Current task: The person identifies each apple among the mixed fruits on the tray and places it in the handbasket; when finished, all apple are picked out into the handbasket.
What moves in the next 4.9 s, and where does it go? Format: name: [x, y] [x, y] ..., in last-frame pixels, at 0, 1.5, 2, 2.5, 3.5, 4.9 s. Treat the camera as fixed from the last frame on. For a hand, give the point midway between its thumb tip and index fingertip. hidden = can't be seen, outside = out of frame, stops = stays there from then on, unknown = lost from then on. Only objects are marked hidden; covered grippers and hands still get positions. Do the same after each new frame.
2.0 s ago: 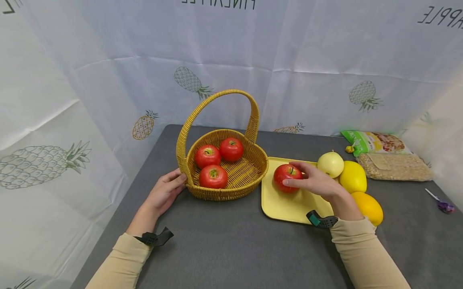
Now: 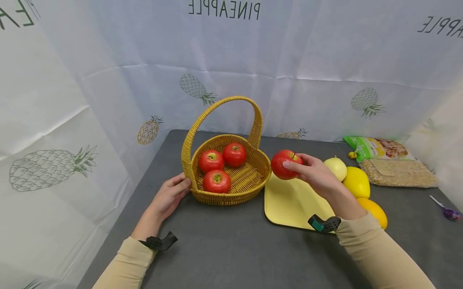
red apple: [286, 165] [263, 165] [255, 169] [248, 173] [244, 177] [244, 180]
right hand: [288, 161] [263, 162] [255, 164] [246, 167] [241, 172] [240, 175]

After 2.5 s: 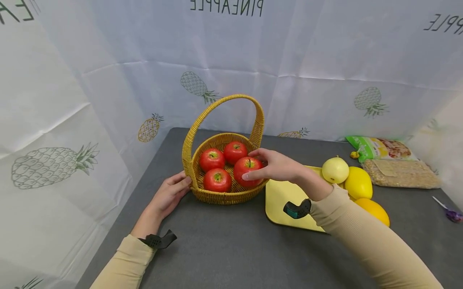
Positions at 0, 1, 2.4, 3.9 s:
right hand: [247, 166] [242, 171] [241, 174] [297, 157]

